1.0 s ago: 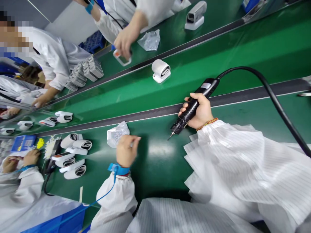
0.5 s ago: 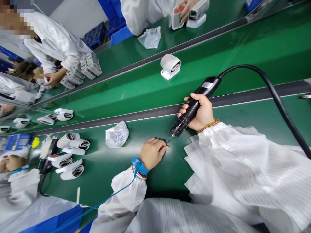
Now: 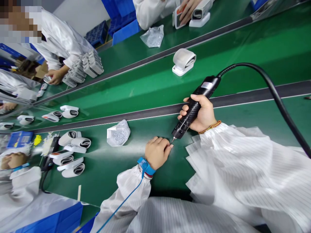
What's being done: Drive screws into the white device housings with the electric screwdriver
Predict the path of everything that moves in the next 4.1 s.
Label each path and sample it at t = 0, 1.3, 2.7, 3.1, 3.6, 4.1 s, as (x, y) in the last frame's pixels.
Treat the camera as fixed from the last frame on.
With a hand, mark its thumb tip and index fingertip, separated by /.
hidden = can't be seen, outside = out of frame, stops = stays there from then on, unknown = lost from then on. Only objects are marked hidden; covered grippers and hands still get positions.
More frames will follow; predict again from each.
black electric screwdriver: (196, 107) (191, 107) (191, 111) (192, 111) (195, 109) (227, 96)
white device housing with grey cuff: (69, 111) (69, 111) (69, 111) (97, 102) (112, 101) (165, 152)
left hand: (172, 145)/(168, 148) (176, 146)/(170, 147) (98, 112)/(77, 92) (111, 106)/(95, 93) (126, 113)/(109, 90) (171, 160)/(163, 139)
right hand: (191, 94)/(187, 101) (188, 99)/(183, 103) (188, 100)/(187, 104) (188, 100)/(186, 104) (193, 95)/(191, 100) (244, 73)/(223, 80)

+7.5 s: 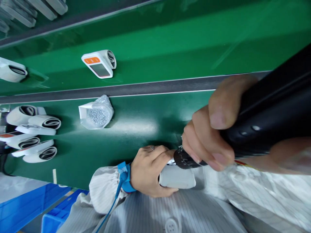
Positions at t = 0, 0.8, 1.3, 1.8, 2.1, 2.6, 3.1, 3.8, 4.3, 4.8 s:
black electric screwdriver: hidden hidden (211, 85) (202, 88) (201, 88) (197, 90) (196, 91) (200, 90) (201, 90) (203, 90)
white device housing with grey cuff: (177, 176) (178, 176) (147, 139) (136, 59) outside stops
left hand: (181, 184)/(177, 156) (178, 184)/(180, 158) (149, 148)/(147, 115) unknown

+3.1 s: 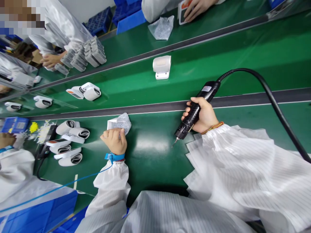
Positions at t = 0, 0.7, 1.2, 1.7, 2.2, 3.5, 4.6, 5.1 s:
black electric screwdriver: (197, 110) (200, 109) (201, 109) (201, 109) (205, 106) (203, 108) hidden hidden
white device housing with grey cuff: (91, 91) (91, 91) (91, 91) (91, 91) (91, 91) (91, 91) (152, 78) (138, 109)
left hand: (123, 130)/(122, 133) (173, 147)/(167, 145) (173, 145)/(168, 144) (172, 142)/(166, 143) (173, 138)/(167, 142) (164, 137)/(164, 138) (161, 89)/(149, 65) (137, 106)/(143, 98)
right hand: (191, 98)/(189, 104) (198, 96)/(193, 103) (198, 96)/(194, 103) (199, 96)/(194, 101) (202, 94)/(197, 99) (204, 93)/(199, 100) unknown

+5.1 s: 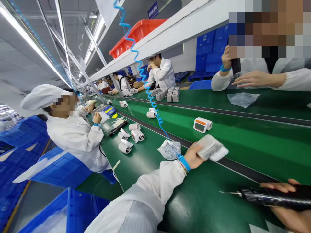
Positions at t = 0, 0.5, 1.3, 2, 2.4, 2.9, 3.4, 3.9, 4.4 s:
black electric screwdriver: hidden (307, 203) outside outside outside outside (308, 204) (304, 202) (305, 203)
white device housing with grey cuff: (212, 148) (214, 192) (247, 202) (247, 201) (249, 204) (264, 203) (309, 145) stops
left hand: (203, 145)/(207, 141) (214, 219)/(212, 181) (217, 227)/(227, 202) (220, 230)/(230, 204) (218, 229)/(230, 205) (200, 202)/(199, 170) (221, 129)/(217, 127) (170, 153)/(169, 151) (168, 148)/(166, 147)

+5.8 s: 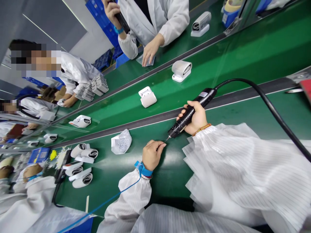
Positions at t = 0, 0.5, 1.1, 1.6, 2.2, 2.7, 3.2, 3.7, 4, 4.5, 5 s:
black electric screwdriver: (192, 113) (191, 113) (191, 114) (190, 112) (190, 112) (193, 110) (194, 111) (196, 109) (199, 107) (214, 100) (213, 100)
white device housing with grey cuff: (147, 97) (147, 97) (170, 87) (154, 138) (155, 141) (156, 140) (154, 142) (163, 154) (166, 160) (166, 158) (164, 155)
left hand: (165, 144)/(165, 146) (169, 141)/(163, 135) (174, 97)/(163, 76) (158, 144)/(144, 128) (162, 147)/(161, 147) (163, 144)/(162, 145) (160, 149)/(143, 132) (166, 166)/(159, 143) (167, 169)/(162, 149) (168, 169)/(163, 147) (168, 170)/(161, 144)
right hand: (188, 101)/(187, 107) (189, 101)/(188, 106) (189, 100)/(188, 106) (189, 100)/(185, 105) (190, 100)/(185, 104) (191, 98)/(186, 103) (193, 98)/(187, 103) (196, 94)/(188, 100) (192, 102)/(185, 105) (199, 109)/(188, 108) (203, 110)/(194, 107)

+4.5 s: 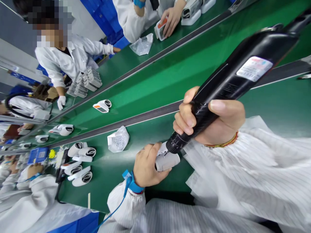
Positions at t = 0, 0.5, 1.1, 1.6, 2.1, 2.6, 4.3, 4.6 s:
black electric screwdriver: (228, 87) (228, 88) (227, 88) (231, 86) (235, 91) (239, 92) (206, 97) (206, 97)
white device housing with grey cuff: (167, 158) (164, 155) (163, 149) (164, 150) (169, 154) (171, 154) hidden (158, 85)
left hand: (169, 166)/(162, 144) (169, 167)/(160, 141) (164, 152)/(161, 150) (173, 160)/(153, 137) (174, 159)/(163, 141) (176, 160)/(166, 140) unknown
right hand: (208, 101)/(192, 101) (213, 102)/(200, 98) (219, 100)/(200, 97) (214, 103)/(200, 98) (212, 120)/(193, 107) (205, 126)/(186, 111) (205, 82)/(202, 89) (205, 82)/(203, 89)

